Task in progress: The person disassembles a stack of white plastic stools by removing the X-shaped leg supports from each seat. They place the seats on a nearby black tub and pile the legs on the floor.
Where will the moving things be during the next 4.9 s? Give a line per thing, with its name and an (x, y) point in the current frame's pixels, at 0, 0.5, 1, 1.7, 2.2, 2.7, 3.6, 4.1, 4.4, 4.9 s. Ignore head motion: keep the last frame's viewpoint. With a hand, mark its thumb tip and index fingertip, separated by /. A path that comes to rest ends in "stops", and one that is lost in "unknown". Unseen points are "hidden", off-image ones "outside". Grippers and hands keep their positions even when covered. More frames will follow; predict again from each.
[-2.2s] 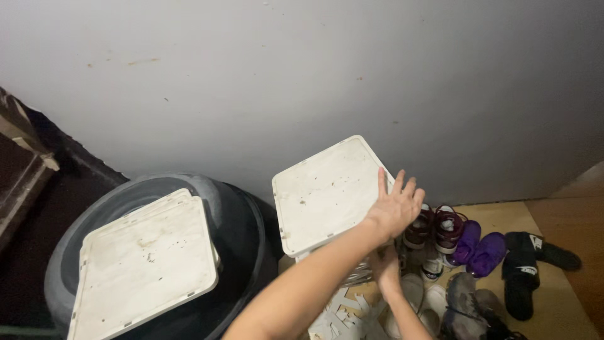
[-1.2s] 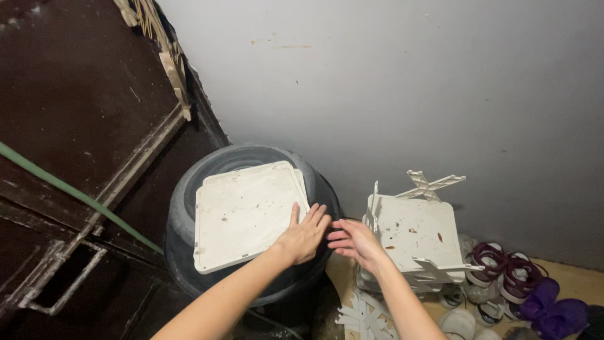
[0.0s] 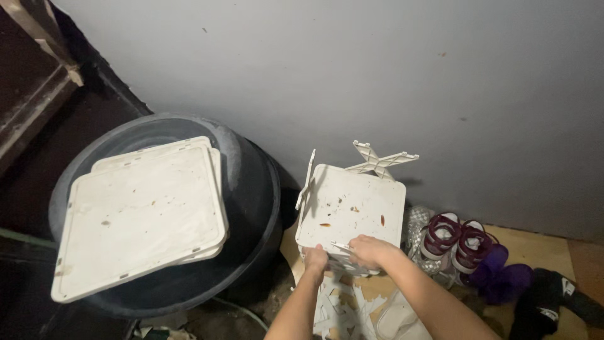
white X-shaped leg support: (351, 255) (390, 224) (387, 205) hidden hidden hidden hidden hidden hidden hidden
white X-shaped leg support: (307, 181) (307, 181) (307, 181) (307, 181) (307, 167) (375, 174) (376, 154) (396, 181) (399, 273) (365, 314)
white X-shaped leg support: (378, 164) (378, 164) (378, 164) (378, 164) (378, 164) (378, 164) (384, 152) (392, 174) (389, 269) (360, 307)
left hand: (318, 244)/(309, 250) (314, 243)/(313, 254) (319, 234)/(316, 233) (308, 238)/(294, 227) (310, 239)/(297, 231) (316, 237)/(301, 203) (366, 213)/(343, 163) (368, 191)/(351, 164) (371, 276)/(371, 278) (355, 319)/(344, 304)
right hand: (349, 260)/(349, 254) (378, 224)/(370, 212) (391, 206)/(387, 200) (332, 239)/(334, 233) (312, 175)/(307, 185) (366, 190)/(396, 172) (357, 168)/(365, 158) (382, 201)/(384, 188) (387, 289)/(381, 285) (363, 323)/(370, 317)

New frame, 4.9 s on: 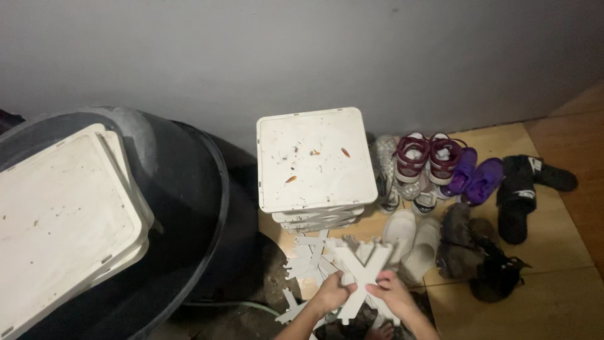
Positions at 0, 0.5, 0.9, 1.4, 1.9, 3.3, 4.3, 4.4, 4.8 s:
white plastic seat with brown stains: (316, 159) (316, 159) (313, 162) (314, 160) (316, 161) (307, 166) (328, 171) stops
left hand: (357, 285)/(341, 272) (343, 230)/(312, 210) (349, 217)/(299, 216) (338, 196)/(353, 194) (336, 212)/(345, 221) (312, 226)/(309, 214) (289, 208)/(285, 191) (286, 201)/(283, 185) (277, 193)/(275, 181)
right hand: (367, 285)/(373, 275) (362, 213)/(363, 210) (364, 200)/(375, 196) (368, 191)/(364, 199) (369, 196)/(389, 203) (281, 223)/(255, 196) (277, 193)/(285, 191) (276, 194)/(285, 191) (268, 163)/(267, 157)

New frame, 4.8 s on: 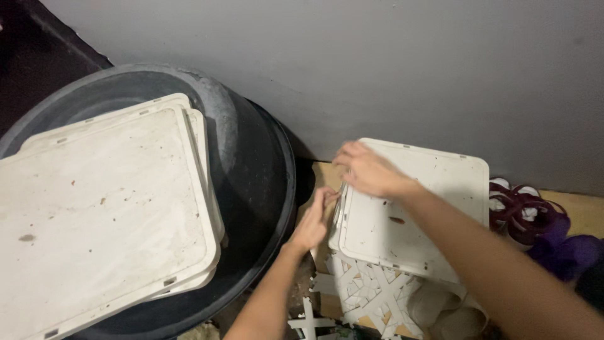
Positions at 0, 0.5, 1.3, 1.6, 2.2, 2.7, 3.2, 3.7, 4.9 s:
white plastic seat with brown stains: (413, 208) (415, 221) (399, 208) (400, 211) (392, 212) (459, 200) (408, 162) (153, 173) (106, 203)
white X-shaped leg support: hidden hidden hidden hidden hidden hidden (392, 291) (392, 291) (359, 269)
left hand: (332, 206)/(333, 191) (359, 198)/(353, 162) (329, 192)/(330, 171) (331, 157)/(328, 132) (425, 146)/(415, 161) (448, 113)/(439, 127) (462, 44)/(442, 84) (149, 31)/(136, 46) (316, 247)/(311, 252)
right hand: (337, 173)/(334, 163) (351, 161)/(356, 159) (413, 146)/(418, 132) (481, 169)/(460, 182) (431, 181)/(423, 178) (426, 167)/(414, 170) (530, 148)/(483, 158) (201, 166)/(196, 145) (368, 283)/(384, 276)

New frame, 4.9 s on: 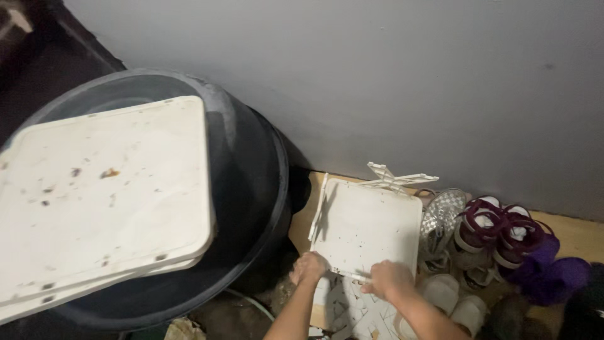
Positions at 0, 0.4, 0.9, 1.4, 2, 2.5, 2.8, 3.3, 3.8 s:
white X-shaped leg support: (351, 277) (367, 276) (350, 232) (323, 217) (344, 207) (364, 193) (404, 198) (394, 179) (448, 179)
white X-shaped leg support: (319, 210) (319, 210) (319, 210) (319, 210) (340, 202) (367, 189) (406, 194) (396, 176) (451, 177)
white X-shaped leg support: (393, 181) (393, 181) (393, 181) (393, 181) (393, 181) (393, 181) (393, 181) (400, 165) (455, 170)
left hand: (313, 255)/(308, 260) (307, 251)/(303, 258) (315, 249)/(309, 248) (321, 242)/(319, 233) (320, 254)/(316, 250) (330, 253)/(323, 253) (338, 225)/(337, 198) (359, 210)/(360, 181) (347, 211)/(355, 183)
right hand: (359, 291)/(376, 286) (378, 287)/(375, 282) (342, 217)/(335, 226) (313, 219)/(319, 222) (337, 201)/(336, 206) (365, 212)/(369, 213) (413, 201)/(416, 197) (407, 193)/(407, 182) (481, 180)/(461, 167)

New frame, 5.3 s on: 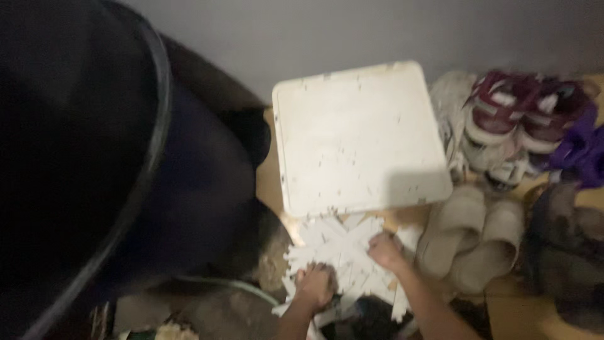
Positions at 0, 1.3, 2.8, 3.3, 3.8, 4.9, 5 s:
white X-shaped leg support: hidden hidden (327, 273) (318, 269) (339, 241) (365, 236) (369, 236)
white X-shaped leg support: hidden (300, 309) (300, 309) (300, 309) (318, 306) (290, 287) (289, 277)
left hand: (329, 292)/(329, 280) (323, 225)/(317, 207) (315, 288)/(304, 272) (319, 273)/(319, 266) (319, 315)/(312, 296) (303, 275)/(291, 283) (303, 265)/(292, 275)
right hand: (371, 250)/(372, 248) (371, 213)/(364, 204) (309, 254)/(303, 246) (308, 256)/(305, 253) (333, 221)/(329, 215) (388, 208)/(388, 204) (401, 209)/(400, 204)

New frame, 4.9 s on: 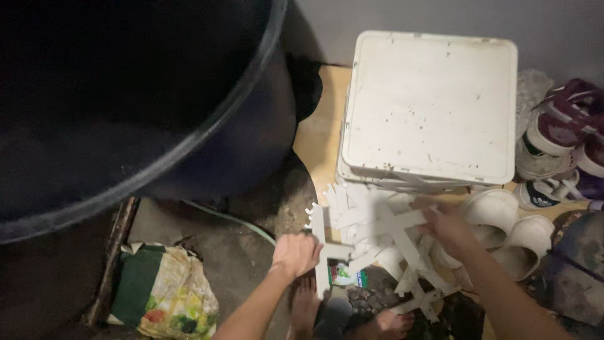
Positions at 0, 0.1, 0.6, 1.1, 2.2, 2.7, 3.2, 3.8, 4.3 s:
white X-shaped leg support: (394, 226) (397, 227) (468, 243) (416, 258) hidden hidden hidden hidden hidden
white X-shaped leg support: (322, 250) (326, 240) (375, 222) hidden hidden hidden hidden hidden hidden
white plastic seat, lightly speckled: (430, 106) (430, 106) (430, 106) (430, 106) (430, 106) (430, 106) (444, 119) (436, 132) (437, 150)
left hand: (322, 245)/(307, 250) (326, 236)/(311, 242) (367, 226)/(373, 208) (398, 205)/(382, 178) (423, 207)/(420, 200) (422, 208)/(412, 201) (407, 196)/(408, 195) (366, 210)/(360, 198) (365, 161)/(362, 129)
right hand: (423, 206)/(421, 203) (434, 210)/(433, 207) (503, 228)/(511, 225) (476, 204)/(477, 191) (506, 201)/(500, 207) (471, 215)/(469, 212) (445, 191)/(433, 187) (424, 210)/(410, 213) (351, 186)/(347, 158)

